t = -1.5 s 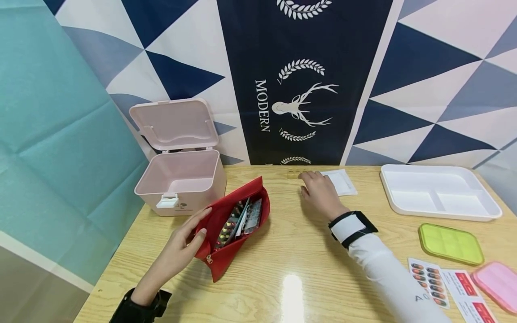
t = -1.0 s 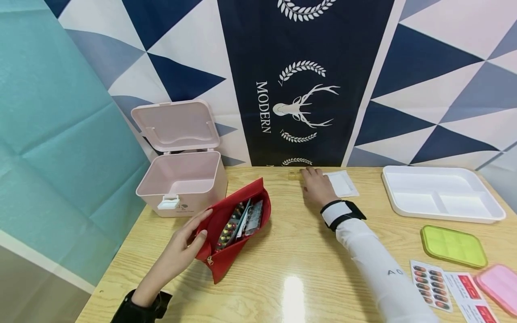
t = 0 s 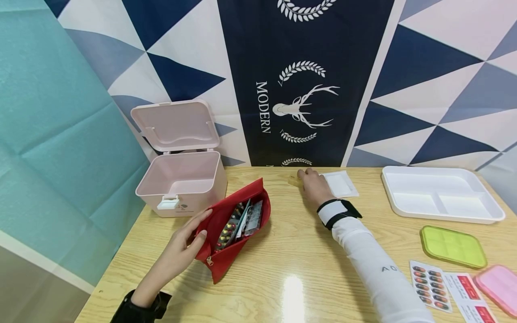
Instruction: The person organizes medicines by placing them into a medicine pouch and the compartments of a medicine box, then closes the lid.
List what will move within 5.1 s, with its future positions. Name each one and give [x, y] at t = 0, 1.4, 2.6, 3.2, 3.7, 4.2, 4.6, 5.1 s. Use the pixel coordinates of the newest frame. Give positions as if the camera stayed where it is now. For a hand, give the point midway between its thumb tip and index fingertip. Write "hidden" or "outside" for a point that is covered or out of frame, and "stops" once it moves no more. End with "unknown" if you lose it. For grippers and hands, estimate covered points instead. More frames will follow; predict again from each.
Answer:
tan adhesive bandage strip: [296, 180] [297, 188] [237, 233] [230, 237] [223, 241] [220, 244] [220, 244] [225, 244]
right hand: [311, 182] [306, 184] [248, 225] [238, 225] [237, 231] [230, 233] [232, 236] [241, 238]

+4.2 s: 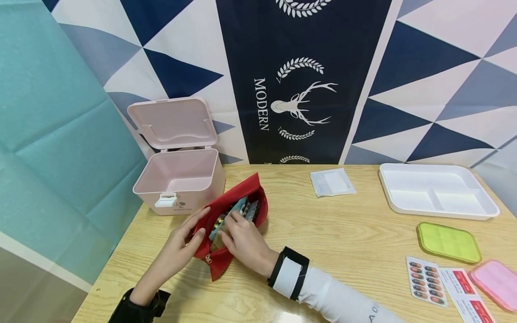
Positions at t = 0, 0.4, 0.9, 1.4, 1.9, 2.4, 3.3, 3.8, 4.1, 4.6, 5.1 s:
white medicine sachet: [332, 182] [332, 182] [332, 182] [332, 182] [332, 182] [332, 182] [329, 179] [328, 177] [326, 178] [319, 178] [305, 178]
right hand: [228, 230] [230, 234] [240, 235] [250, 222] [276, 204] [311, 194] [334, 186] [335, 187] [338, 185] [341, 180] [328, 181]

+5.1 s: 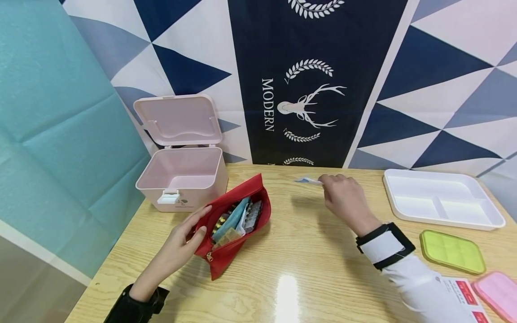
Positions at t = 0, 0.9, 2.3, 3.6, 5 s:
white medicine sachet: [311, 181] [253, 210] [237, 219] [235, 219] [235, 213]
right hand: [333, 184] [274, 209] [251, 208] [253, 209] [250, 240]

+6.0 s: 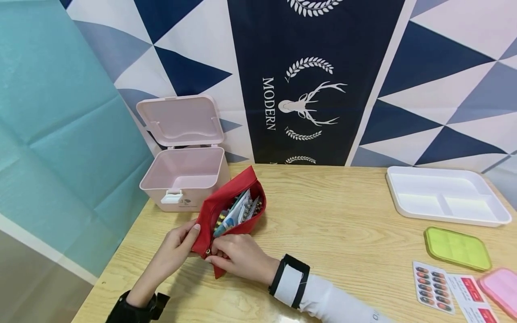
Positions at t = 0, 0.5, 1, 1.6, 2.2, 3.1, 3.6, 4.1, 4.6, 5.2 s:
red zippered pouch: [229, 216] [228, 216] [229, 216] [231, 218] [233, 217] [232, 221] [232, 221] [233, 222] stops
left hand: [213, 225] [213, 225] [213, 227] [218, 245] [219, 248] [217, 254] [216, 255] [216, 254] [216, 254] [217, 262]
right hand: [219, 260] [218, 258] [221, 254] [225, 252] [226, 250] [254, 222] [261, 213] [271, 200] [274, 192] [277, 182]

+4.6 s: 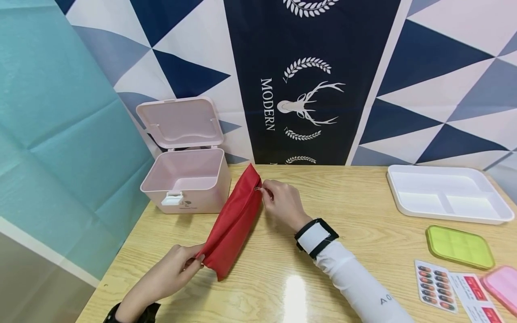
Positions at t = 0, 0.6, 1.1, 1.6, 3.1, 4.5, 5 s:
red zippered pouch: [233, 223] [236, 225] [239, 226] [232, 224] [197, 199] hidden hidden
left hand: [216, 255] [218, 263] [225, 262] [222, 252] [169, 206] unknown
right hand: [274, 192] [277, 182] [275, 185] [266, 198] [252, 196] [218, 181] [218, 180]

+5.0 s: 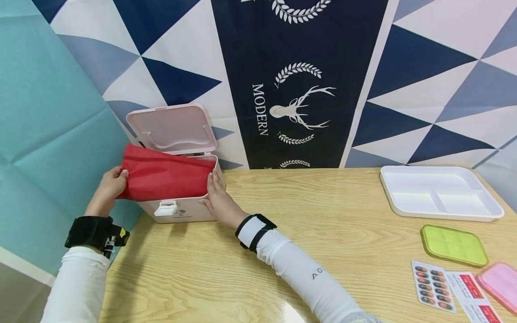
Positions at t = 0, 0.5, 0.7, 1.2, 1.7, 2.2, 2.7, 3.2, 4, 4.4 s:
red zippered pouch: hidden [171, 180] [173, 181] [178, 183] [180, 186] [181, 186] [180, 185] [182, 185] [175, 186] [175, 186]
right hand: [212, 187] [212, 187] [212, 187] [212, 187] [212, 187] [213, 187] [214, 187] [240, 185] [327, 181] [374, 183]

